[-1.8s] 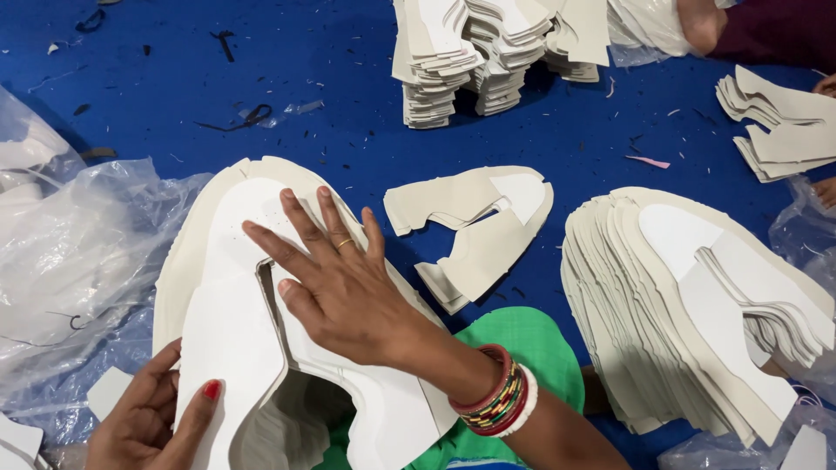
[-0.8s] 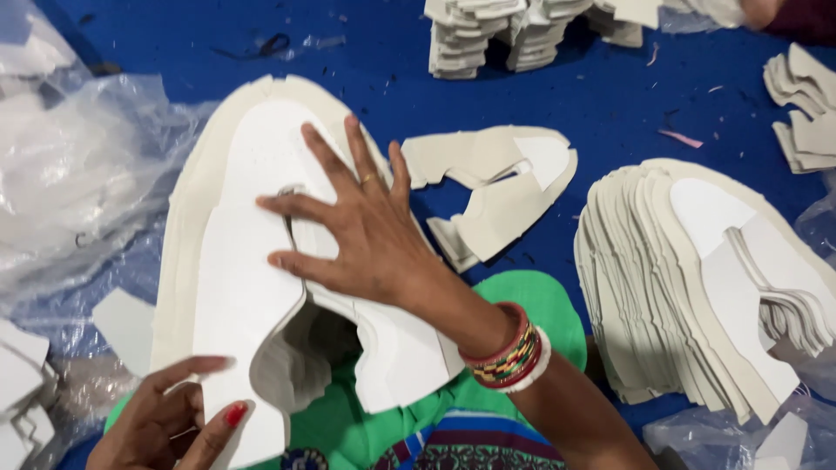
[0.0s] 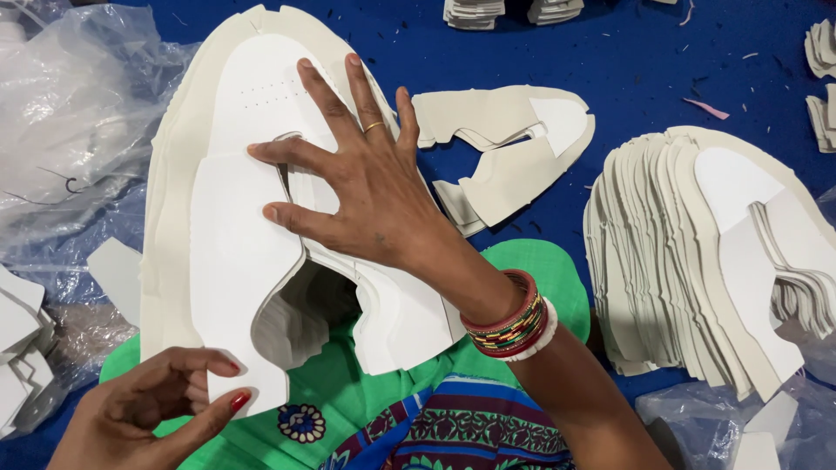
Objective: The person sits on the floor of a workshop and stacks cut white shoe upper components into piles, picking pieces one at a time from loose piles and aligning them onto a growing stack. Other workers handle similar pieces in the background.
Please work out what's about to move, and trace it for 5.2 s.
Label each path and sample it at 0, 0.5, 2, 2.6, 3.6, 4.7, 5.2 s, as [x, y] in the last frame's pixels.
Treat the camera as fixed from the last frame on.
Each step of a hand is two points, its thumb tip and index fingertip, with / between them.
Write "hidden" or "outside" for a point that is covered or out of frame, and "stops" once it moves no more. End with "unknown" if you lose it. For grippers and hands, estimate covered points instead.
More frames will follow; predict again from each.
cream shoe upper with white toe cap: [512, 146] [512, 146] [569, 168] [302, 159] [252, 242] [253, 187] [253, 187]
white side panel: hidden hidden hidden hidden [107, 317] hidden outside
left hand: [227, 405]/[224, 369] [236, 402]/[212, 385] [119, 218]/[139, 190] [195, 282]/[172, 240] [64, 299]/[45, 281] unknown
right hand: [269, 220]/[262, 160] [277, 219]/[269, 162] [620, 102]/[700, 32] [420, 118]/[428, 28] [154, 206]/[123, 131] unknown

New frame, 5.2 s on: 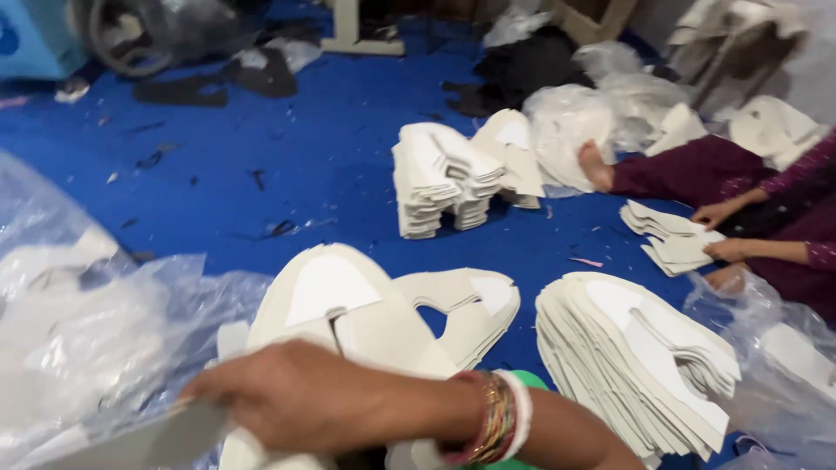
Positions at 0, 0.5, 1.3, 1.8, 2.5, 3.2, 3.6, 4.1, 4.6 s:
white side panel: [137, 441] [372, 357] [384, 368] [379, 374] [373, 371] [371, 376] [374, 365] [374, 365] [364, 345]
right hand: [235, 412]/[188, 386] [381, 346]/[378, 315] [392, 358]/[395, 334] [385, 364]/[390, 337] [379, 366]/[388, 339] [385, 401]/[379, 382] [433, 446]/[417, 429] [427, 454]/[417, 443] [372, 457]/[366, 370]

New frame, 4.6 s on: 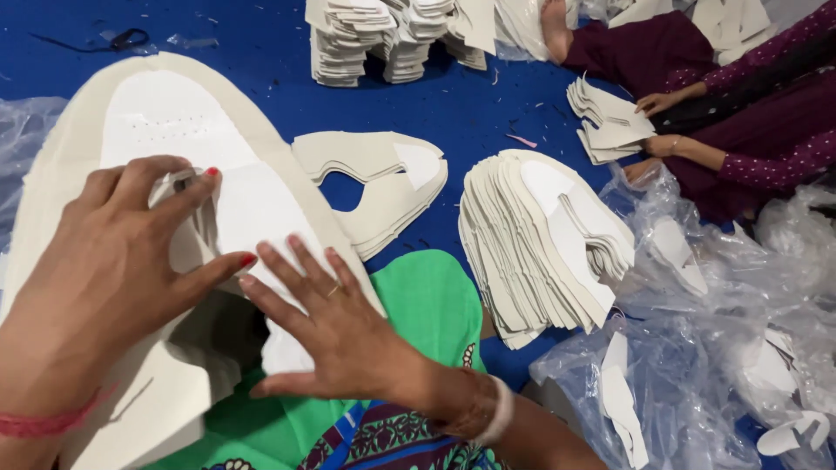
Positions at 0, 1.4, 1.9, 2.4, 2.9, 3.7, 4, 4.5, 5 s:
white side panel: [268, 242] hidden hidden [319, 318] stops
white side panel: hidden hidden hidden hidden hidden outside outside [2, 356] [2, 356]
left hand: [234, 262]/[200, 183] outside outside outside outside outside outside outside outside
right hand: [272, 375]/[267, 275] [168, 283]/[161, 200] [225, 247]/[202, 179] [261, 214]/[225, 187] outside outside outside unknown

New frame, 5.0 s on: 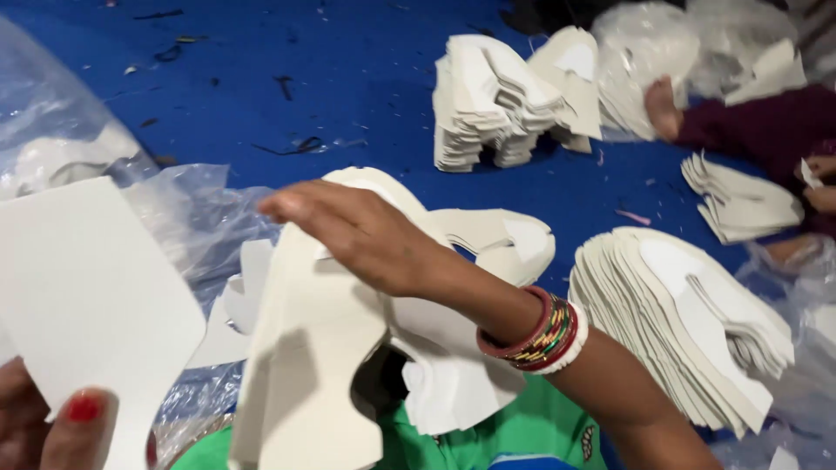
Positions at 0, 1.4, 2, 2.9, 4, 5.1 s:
white side panel: [98, 307] [289, 312] [297, 332] [313, 324] [355, 305] [339, 323]
left hand: [122, 382]/[94, 349] [232, 341]/[232, 325] [228, 356]/[221, 343] [239, 347]/[232, 331] [292, 344]/[261, 313] [268, 458]/[259, 415]
right hand: [295, 205]/[265, 205] [375, 319]/[364, 249] [393, 314]/[363, 230] [399, 297]/[362, 234] [366, 291]/[348, 256] [340, 302]/[316, 241]

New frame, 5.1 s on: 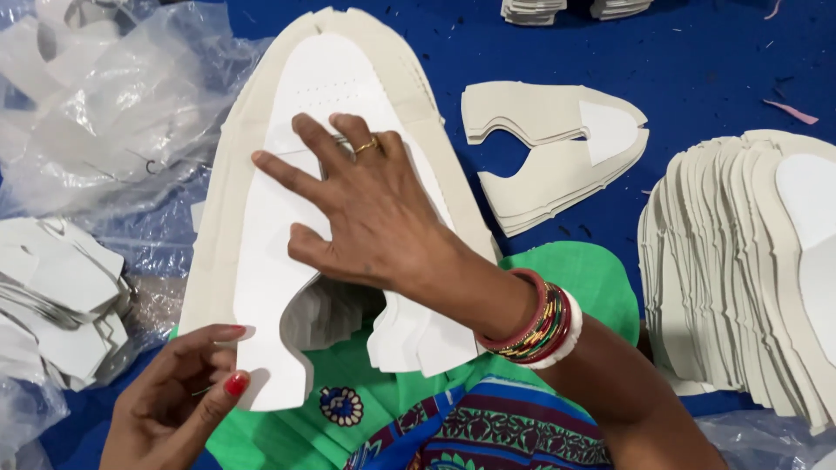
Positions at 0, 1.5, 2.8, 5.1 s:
stack of cream shoe uppers: [333, 196] [333, 196] [333, 196] [374, 214]
white side panel: [277, 268] [281, 288] [281, 288] hidden
left hand: [238, 381]/[233, 336] [282, 385]/[251, 357] [421, 285]/[328, 213] unknown
right hand: [301, 230]/[259, 151] [301, 231]/[256, 152] [259, 183]/[231, 124] [449, 221]/[451, 219]

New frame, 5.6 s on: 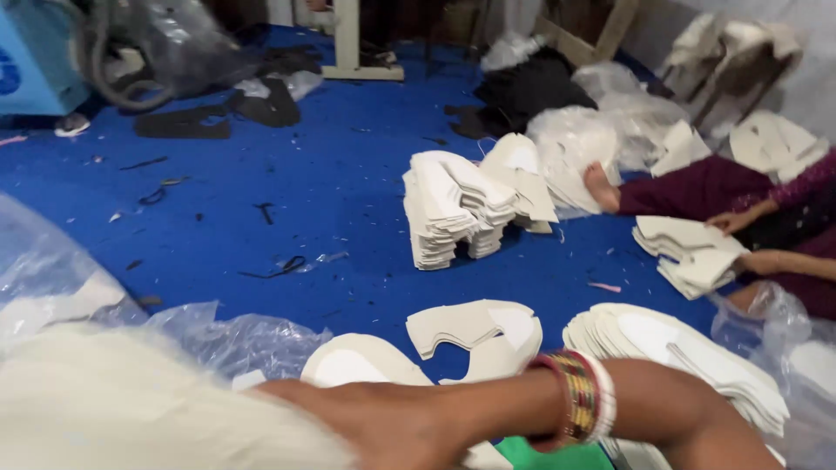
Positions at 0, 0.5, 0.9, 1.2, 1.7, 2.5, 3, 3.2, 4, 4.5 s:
stack of cream shoe uppers: [144, 411] [242, 200] [308, 282] stops
white side panel: hidden hidden hidden hidden hidden outside outside outside outside [326, 456]
cream shoe upper with white toe cap: [481, 333] [481, 333] [481, 333] [481, 333] [465, 339] [485, 347] [413, 392] [364, 435] [360, 463] [335, 469]
right hand: outside/[251, 388] [290, 197]/[275, 198] [327, 282]/[332, 276] [349, 267]/[366, 261] [466, 367]/[507, 361] [523, 321]/[530, 311] [528, 324]/[522, 271] [442, 361]/[438, 327] [393, 394]/[398, 355] [349, 462]/[345, 427]

